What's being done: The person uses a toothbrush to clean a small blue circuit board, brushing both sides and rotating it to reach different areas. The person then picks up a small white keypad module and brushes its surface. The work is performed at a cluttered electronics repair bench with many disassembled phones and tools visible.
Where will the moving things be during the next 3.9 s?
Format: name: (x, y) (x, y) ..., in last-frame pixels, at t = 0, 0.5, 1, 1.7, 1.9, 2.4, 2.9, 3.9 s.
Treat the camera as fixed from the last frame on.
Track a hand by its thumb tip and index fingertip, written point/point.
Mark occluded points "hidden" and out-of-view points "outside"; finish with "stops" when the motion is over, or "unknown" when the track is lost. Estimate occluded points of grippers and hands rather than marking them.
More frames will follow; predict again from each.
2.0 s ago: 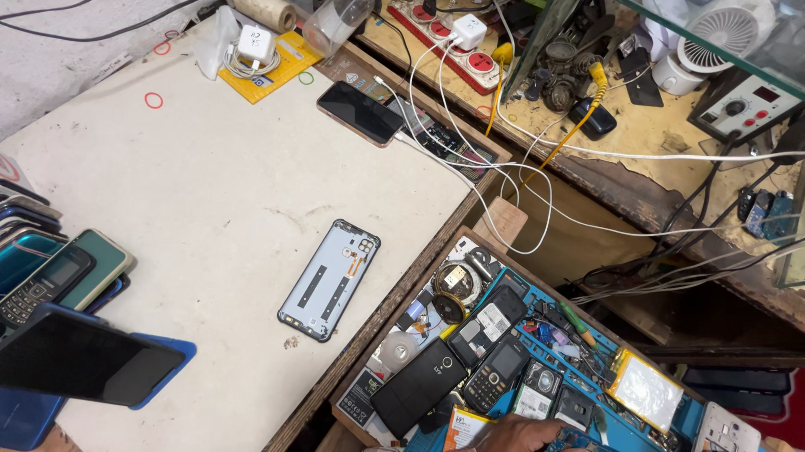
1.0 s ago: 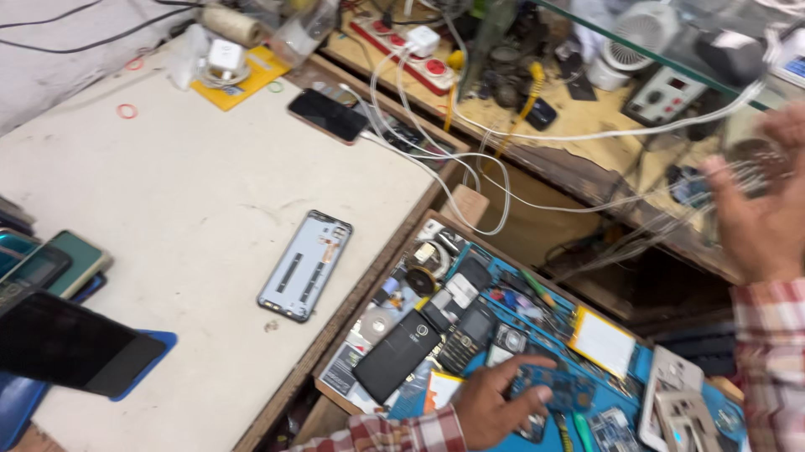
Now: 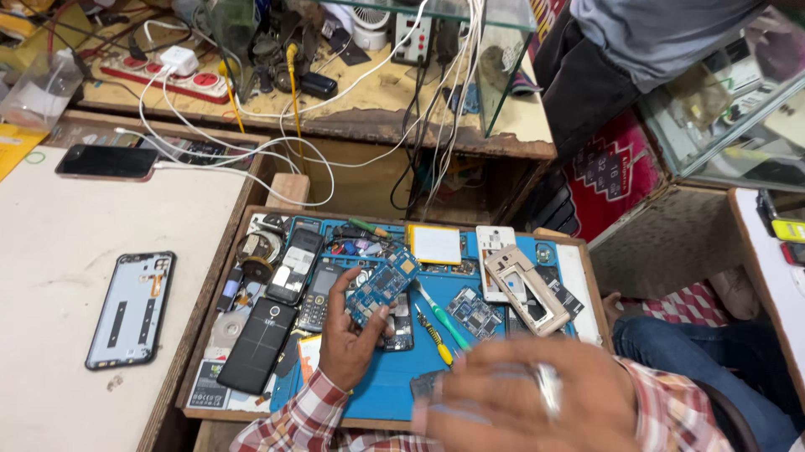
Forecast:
small blue circuit board: (382, 285) (409, 308) (427, 316) (445, 322) (446, 329) (405, 297) (395, 288) (399, 312)
left hand: (384, 309)/(360, 269) (409, 336)/(395, 294) (412, 332)/(414, 303) (419, 339)/(438, 330) (428, 348)/(440, 352) (394, 312)/(414, 307) (380, 306)/(403, 292) (407, 352)/(384, 272)
right hand: (456, 412)/(451, 397) (462, 313)/(469, 278) (472, 316)/(469, 299) (477, 310)/(472, 294) (475, 312)/(470, 297) (469, 308)/(469, 294) (446, 328)/(453, 314) (445, 333)/(433, 308)

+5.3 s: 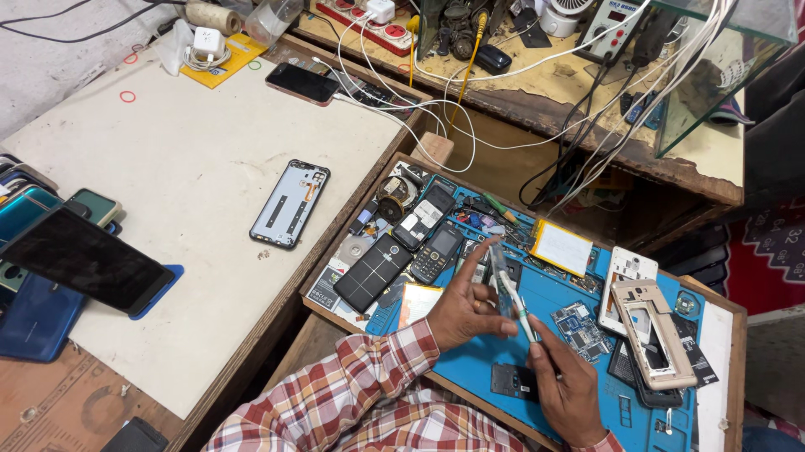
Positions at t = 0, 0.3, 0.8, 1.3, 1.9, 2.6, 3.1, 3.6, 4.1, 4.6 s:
small blue circuit board: (501, 279) (506, 309) (503, 303) (504, 305) (490, 272) (472, 251) (477, 259) (484, 264) (498, 272) (508, 266)
left hand: (513, 331)/(495, 239) (492, 319)/(515, 261) (479, 296)/(522, 268) (480, 300)/(517, 266) (500, 307)/(481, 230) (495, 296)/(454, 214) (497, 301)/(465, 221) (498, 301)/(479, 227) (498, 294)/(497, 239) (484, 272)/(504, 250)

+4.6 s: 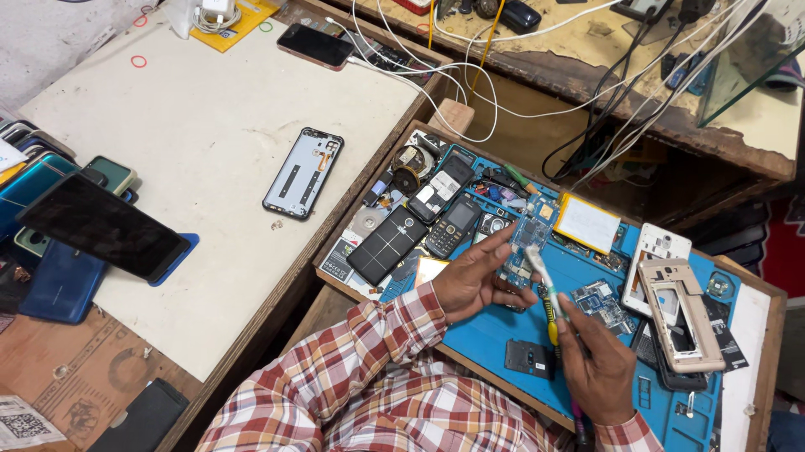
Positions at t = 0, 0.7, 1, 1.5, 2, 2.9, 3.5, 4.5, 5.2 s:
small blue circuit board: (528, 241) (548, 265) (534, 254) (537, 254) (534, 247) (530, 234) (509, 254) (517, 245) (519, 247)
green and white toothbrush: (551, 291) (613, 283) (601, 289) (532, 303) (570, 290) (597, 283) (553, 295) (557, 299) (548, 296)
left hand: (502, 247)/(524, 224) (508, 251)/(544, 253) (491, 231)/(533, 242) (496, 235)/(532, 241) (493, 232)/(529, 235) (505, 246)/(534, 244) (526, 288)/(540, 246) (517, 271)/(538, 254) (518, 276)/(536, 263)
right hand: (561, 326)/(565, 297) (607, 313)/(623, 287) (599, 316)/(612, 290) (545, 334)/(547, 303) (576, 321)/(576, 308) (603, 318)/(607, 289) (563, 332)/(566, 301) (562, 332)/(568, 299) (553, 331)/(560, 298)

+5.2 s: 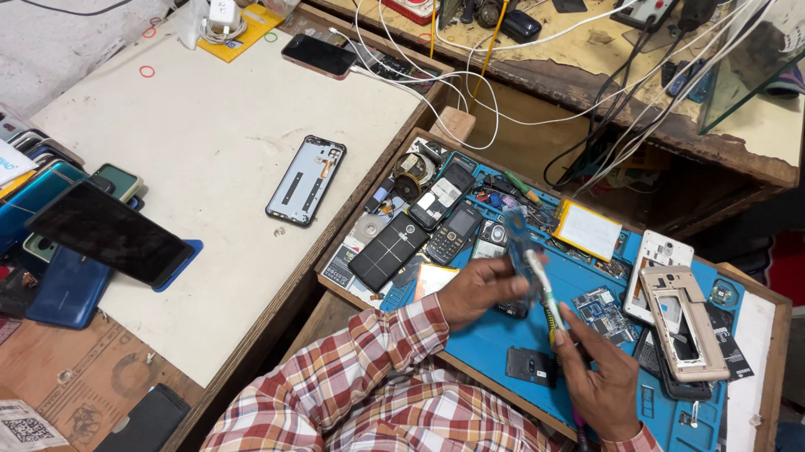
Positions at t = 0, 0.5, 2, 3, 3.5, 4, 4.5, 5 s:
small blue circuit board: (522, 254) (515, 236) (512, 248) (502, 240) (492, 241) (512, 251) (528, 277) (532, 284)
green and white toothbrush: (552, 303) (543, 304) (565, 295) (577, 293) (562, 300) (609, 283) (585, 284) (584, 291)
left hand: (522, 283)/(540, 269) (513, 266)/(537, 257) (515, 270)/(534, 253) (513, 267)/(527, 235) (515, 270)/(517, 228) (519, 277)/(535, 248) (530, 307)/(547, 278) (531, 313)/(551, 290)
right hand: (557, 338)/(564, 304) (552, 342)/(557, 310) (566, 330)/(576, 299) (578, 329)/(587, 299) (567, 333)/(574, 305) (605, 322)/(610, 296) (566, 331)/(571, 306) (560, 331)/(569, 318)

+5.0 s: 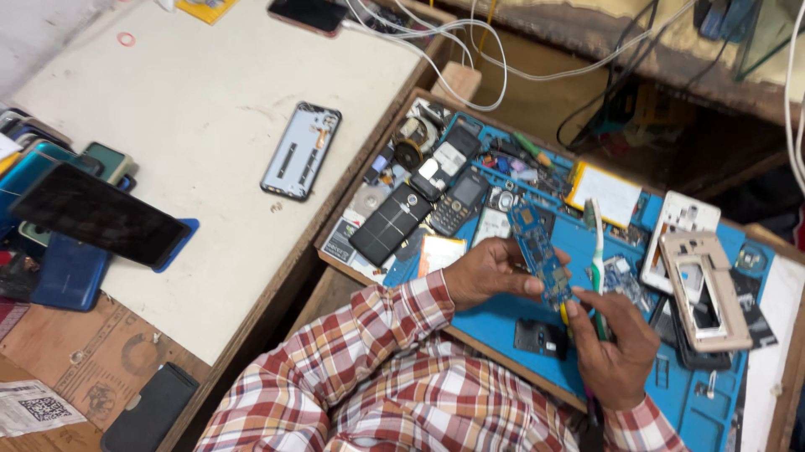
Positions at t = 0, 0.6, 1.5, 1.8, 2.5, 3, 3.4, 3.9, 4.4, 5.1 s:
small blue circuit board: (541, 255) (539, 251) (538, 277) (541, 284) (565, 298) (580, 286) (587, 283) (588, 285) (589, 287) (533, 312)
green and white toothbrush: (597, 261) (581, 262) (564, 269) (566, 279) (605, 248) (624, 250) (630, 247) (627, 248) (627, 246) (577, 259)
left hand: (539, 287)/(561, 260) (535, 283)/(556, 259) (535, 317)/(563, 281) (535, 323)/(566, 289) (538, 298)/(562, 324) (540, 264)/(559, 287) (542, 262)/(563, 289) (545, 267)/(565, 292) (545, 273)/(561, 296) (552, 300)/(541, 302)
right hand: (570, 304)/(580, 290) (559, 306)/(566, 290) (580, 307)/(567, 303) (570, 314)/(562, 313) (620, 295)/(599, 285) (638, 288)/(617, 292) (658, 289)/(621, 293) (658, 289)/(622, 293) (656, 289)/(620, 292) (576, 302)/(572, 311)

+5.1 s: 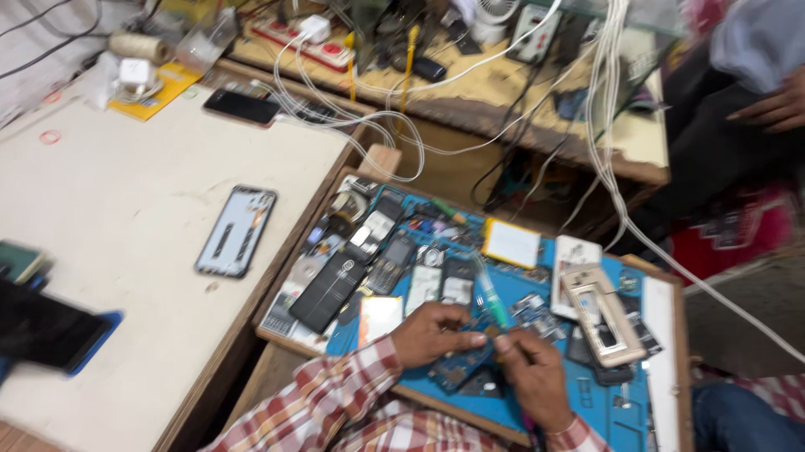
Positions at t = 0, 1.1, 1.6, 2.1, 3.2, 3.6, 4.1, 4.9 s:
small blue circuit board: (465, 358) (467, 334) (480, 354) (485, 367) (499, 352) (501, 349) stops
green and white toothbrush: (496, 304) (491, 337) (496, 300) (491, 304) (496, 299) stops
left hand: (478, 343)/(470, 347) (464, 311)/(461, 317) (476, 336)/(482, 332) (479, 356)/(480, 347) (478, 364)/(480, 348) (479, 364)/(482, 346) (44, 236)/outside (14, 261)/outside
right hand: (499, 343)/(498, 352) (480, 354)/(481, 358) (491, 341)/(487, 335) (486, 348)/(488, 345) (496, 342)/(496, 342) (500, 346)/(505, 337) (498, 333)/(501, 323) (497, 340)/(500, 332)

